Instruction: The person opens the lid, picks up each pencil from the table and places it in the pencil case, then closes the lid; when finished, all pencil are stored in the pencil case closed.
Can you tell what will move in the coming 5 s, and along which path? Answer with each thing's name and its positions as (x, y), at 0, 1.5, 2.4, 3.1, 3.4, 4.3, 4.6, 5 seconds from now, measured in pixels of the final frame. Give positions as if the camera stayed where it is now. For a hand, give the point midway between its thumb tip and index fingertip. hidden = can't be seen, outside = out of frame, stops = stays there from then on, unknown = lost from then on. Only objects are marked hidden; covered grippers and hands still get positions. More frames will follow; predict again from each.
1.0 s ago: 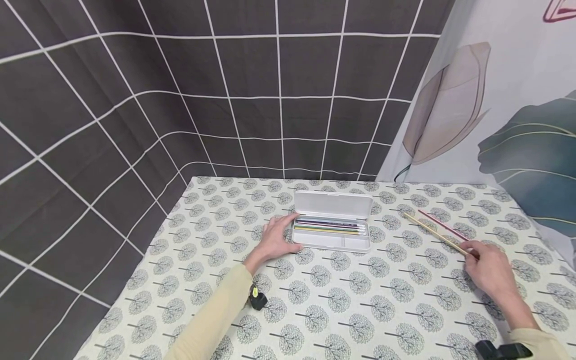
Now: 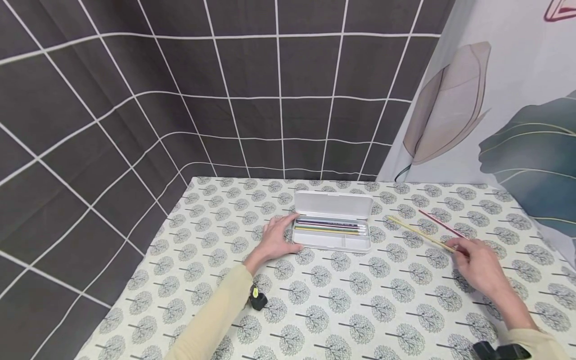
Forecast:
yellow pencil: (422, 234) (393, 232) (371, 230) (358, 229) (353, 229) (339, 229) (335, 229) (332, 229)
right hand: (459, 252) (426, 245) (404, 239) (392, 236) (388, 234) (373, 233) (369, 233) (365, 233)

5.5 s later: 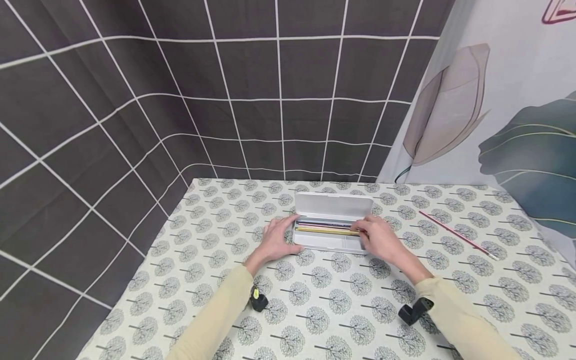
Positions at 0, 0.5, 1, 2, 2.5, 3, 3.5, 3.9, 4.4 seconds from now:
right hand: (361, 234) (359, 234) (361, 232) (452, 237) (480, 244) (495, 246) (493, 246) stops

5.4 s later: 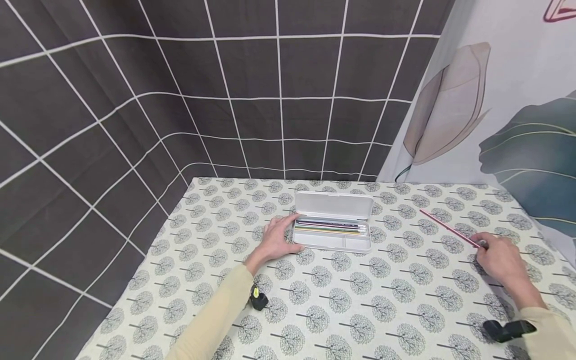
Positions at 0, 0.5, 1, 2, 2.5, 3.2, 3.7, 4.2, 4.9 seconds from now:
red pencil: (455, 232) (455, 231) (451, 232) (437, 230) (428, 229) (415, 227) (408, 227) (401, 225) (382, 225)
right hand: (486, 245) (486, 244) (481, 245) (471, 244) (463, 242) (451, 240) (444, 237) (435, 236) (413, 234)

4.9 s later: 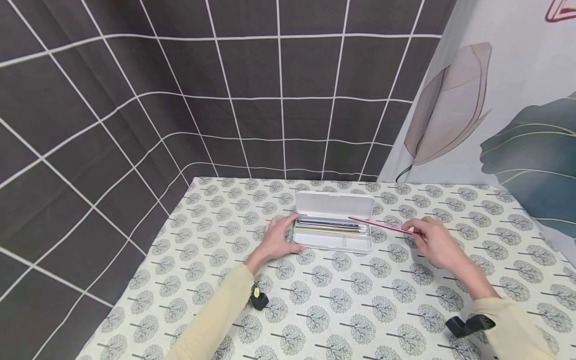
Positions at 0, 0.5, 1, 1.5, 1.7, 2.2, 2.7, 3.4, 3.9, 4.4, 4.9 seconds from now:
red pencil: (383, 225) (367, 225) (358, 224) (349, 223) (345, 224) (339, 224) (333, 225) stops
right hand: (414, 235) (399, 231) (388, 231) (380, 229) (378, 228) (371, 227) (365, 227) (357, 227) (355, 228) (363, 222) (383, 223)

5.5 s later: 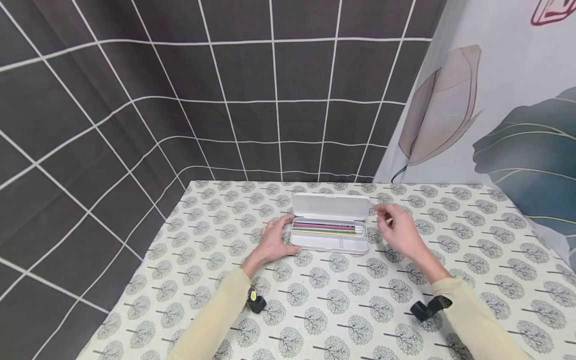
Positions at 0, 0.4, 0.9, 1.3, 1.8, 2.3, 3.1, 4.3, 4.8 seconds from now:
left hand: (301, 233) (301, 233) (302, 233) (302, 234) (302, 233) (299, 229) (299, 215) (299, 227) (300, 227)
right hand: (383, 216) (380, 207) (375, 203) (372, 203) (372, 206) (372, 208) (373, 214) (371, 229) (369, 232)

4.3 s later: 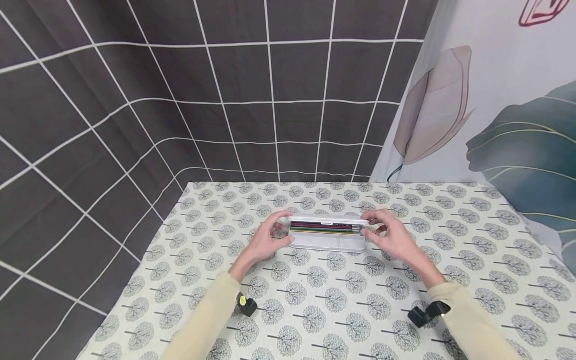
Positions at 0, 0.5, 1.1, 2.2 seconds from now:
right hand: (368, 227) (366, 230) (365, 235) (365, 240)

